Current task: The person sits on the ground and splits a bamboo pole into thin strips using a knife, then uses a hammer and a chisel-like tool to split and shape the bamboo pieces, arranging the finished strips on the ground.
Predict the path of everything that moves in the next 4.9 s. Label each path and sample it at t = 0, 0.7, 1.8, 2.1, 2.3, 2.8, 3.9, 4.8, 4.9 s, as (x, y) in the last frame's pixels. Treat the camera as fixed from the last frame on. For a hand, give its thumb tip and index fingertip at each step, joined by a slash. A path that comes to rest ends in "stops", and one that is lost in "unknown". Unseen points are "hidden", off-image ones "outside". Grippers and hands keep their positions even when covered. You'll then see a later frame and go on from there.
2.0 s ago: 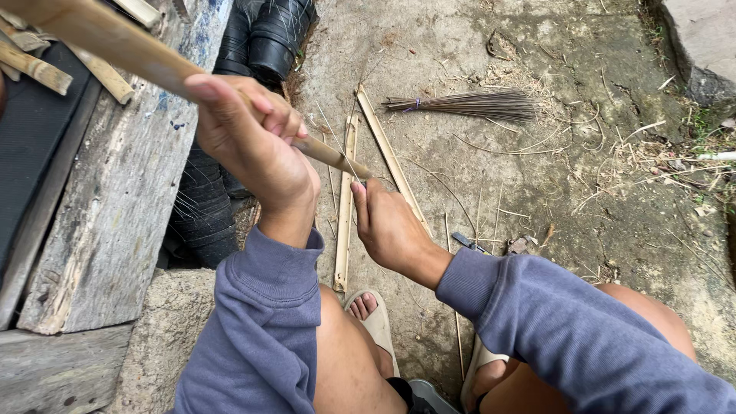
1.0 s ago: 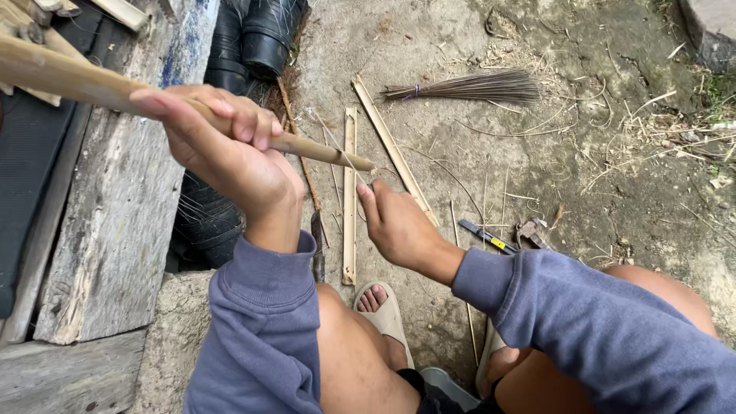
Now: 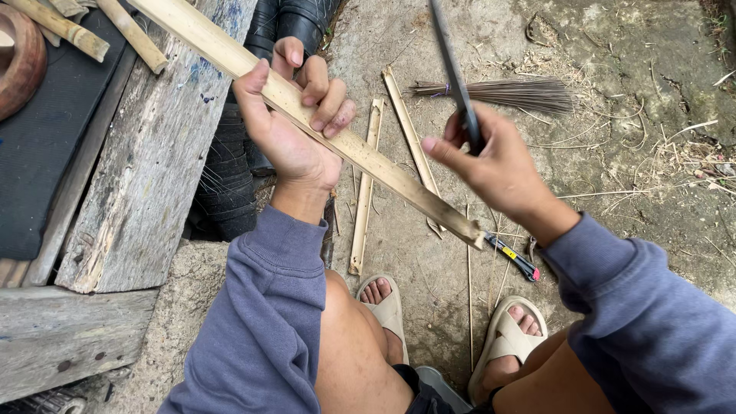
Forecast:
wide bamboo slat: (316, 124) (322, 113) (413, 135) (452, 131) (461, 121) (534, 86) (566, 113) (527, 137) (528, 136)
black-handled knife: (454, 75) (420, 109) (453, 73) (451, 76) (451, 82) (539, 43) (562, 81) (594, 98) (594, 102)
left hand: (255, 61)/(297, 74) (202, 68)/(269, 54) (409, 76)/(417, 136) (457, 88)/(447, 143) (458, 87)/(448, 139) (529, 66)/(535, 100) (561, 89)/(554, 134) (586, 96)/(560, 96) (591, 98)/(558, 99)
right hand: (422, 149)/(448, 152) (416, 172)/(423, 172) (487, 96)/(507, 120) (490, 97)/(524, 123) (492, 99)/(522, 121) (577, 65)/(611, 86) (600, 99)/(630, 118) (592, 110)/(626, 128) (593, 114)/(630, 129)

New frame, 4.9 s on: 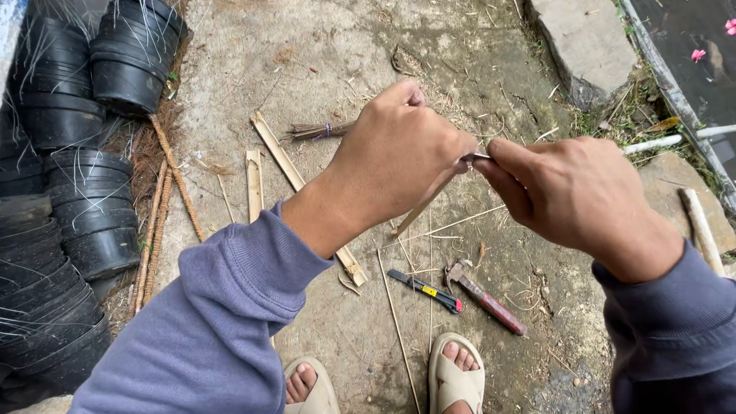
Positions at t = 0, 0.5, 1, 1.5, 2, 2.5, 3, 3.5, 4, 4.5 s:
wide bamboo slat: (423, 202) (420, 201) (416, 200) (413, 200) (404, 222) (428, 201) (418, 215) (424, 190) (425, 183) (416, 177)
black-handled knife: (478, 156) (480, 153) (476, 158) (471, 159) (468, 169) (465, 179) (445, 195) (432, 206) (415, 227) (403, 242)
left hand: (477, 157)/(444, 158) (469, 170)/(463, 149) (471, 163)/(447, 158) (467, 164)/(441, 160) (521, 118)/(526, 86) (520, 80)/(510, 35) (537, 156)/(514, 186) (508, 106)/(463, 158) (498, 92)/(464, 150) (477, 79)/(445, 135)
right hand: (482, 170)/(518, 180) (488, 170)/(518, 172) (480, 174)/(516, 180) (477, 175)/(510, 180) (479, 178)/(502, 184) (472, 193)/(504, 203) (464, 213)/(457, 196) (432, 214)/(447, 210) (424, 239)/(436, 243) (417, 247)/(428, 251)

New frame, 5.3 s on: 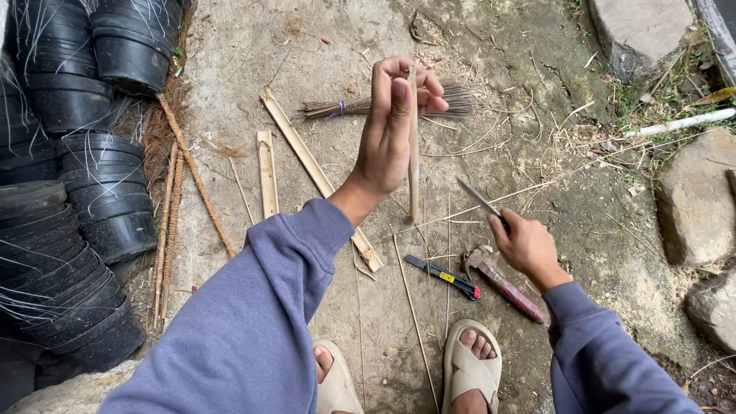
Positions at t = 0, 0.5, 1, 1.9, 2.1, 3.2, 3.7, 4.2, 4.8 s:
wide bamboo slat: (414, 149) (447, 145) (457, 152) (464, 154) (469, 156) (463, 187) (447, 192) (435, 197) (439, 173)
black-handled knife: (483, 202) (515, 125) (466, 125) (475, 131) (480, 134) (513, 169) (476, 180) (463, 205) (437, 201)
left hand: (396, 85)/(427, 78) (437, 105)/(461, 135) (460, 119)/(480, 157) (471, 133)/(492, 158) (474, 134)/(496, 162) unknown
right hand: (491, 218)/(499, 229) (538, 156)/(550, 186) (513, 157)/(551, 184) (524, 171)/(559, 196) (525, 173)/(561, 198) (520, 189)/(560, 213) (497, 199)/(541, 218) (473, 212)/(508, 221) (450, 214)/(477, 213)

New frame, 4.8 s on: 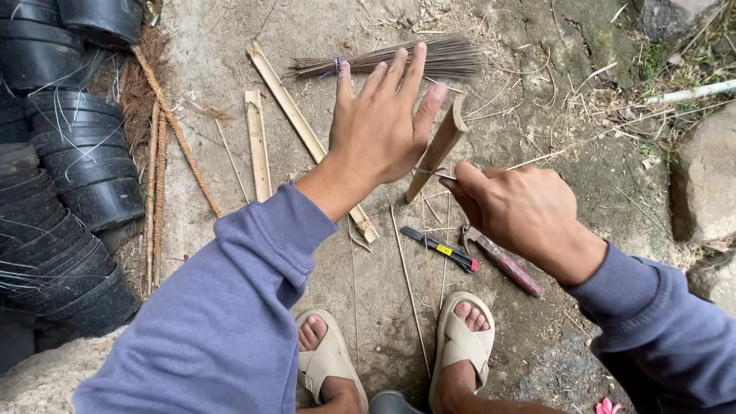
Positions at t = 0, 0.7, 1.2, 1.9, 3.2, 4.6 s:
wide bamboo slat: (440, 144) (457, 114) (481, 139) (470, 185) (480, 209) (396, 144)
black-handled knife: (437, 175) (427, 189) (422, 195) hidden hidden (497, 197)
left hand: (437, 98)/(416, 47) (422, 139)/(417, 120) (532, 42)/(568, 82) (549, 98)/(473, 161) (565, 141)/(474, 193) (339, 51)/(383, 84)
right hand: (451, 189)/(479, 188) (436, 196)/(449, 192) (434, 202)/(441, 200) (424, 209)/(425, 202) (419, 203)/(420, 201) (495, 213)/(489, 227)

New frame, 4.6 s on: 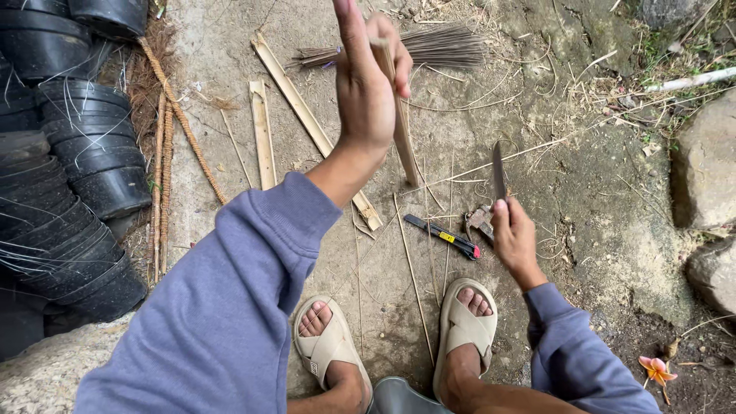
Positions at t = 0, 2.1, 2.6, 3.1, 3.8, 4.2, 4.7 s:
wide bamboo slat: (400, 121) (432, 178) (434, 170) (419, 173) (403, 162) (397, 157) (400, 154)
black-handled knife: (499, 182) (481, 145) (443, 175) (438, 162) (424, 142) (410, 136) (416, 148)
left hand: (345, 27)/(388, 62) outside/(442, 54) (446, 82)/(434, 45) unknown
right hand: (498, 198)/(491, 212) (481, 161)/(532, 181) (451, 184)/(489, 198) (443, 171)/(478, 174) (429, 155)/(465, 155) (421, 150)/(456, 150) (423, 159)/(448, 153)

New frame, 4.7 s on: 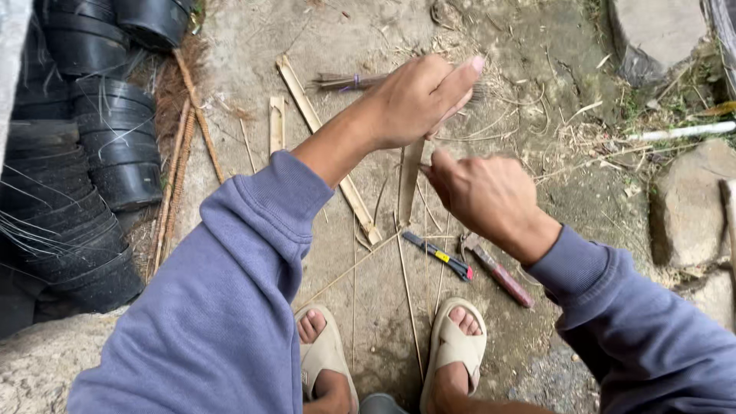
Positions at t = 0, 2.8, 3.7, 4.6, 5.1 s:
wide bamboo slat: (411, 167) (389, 139) (483, 177) (475, 155) (474, 164)
black-handled knife: (423, 166) (432, 247) (545, 131) (495, 131) (493, 142)
left hand: (475, 66)/(431, 113) (379, 44)/(390, 79) (528, 148)/(521, 157) (504, 152)/(507, 155) (504, 161)/(503, 162)
right hand: (429, 176)/(452, 172) (437, 260)/(447, 271) (592, 180)/(612, 212) (536, 166)/(570, 193) (532, 175)/(568, 198)

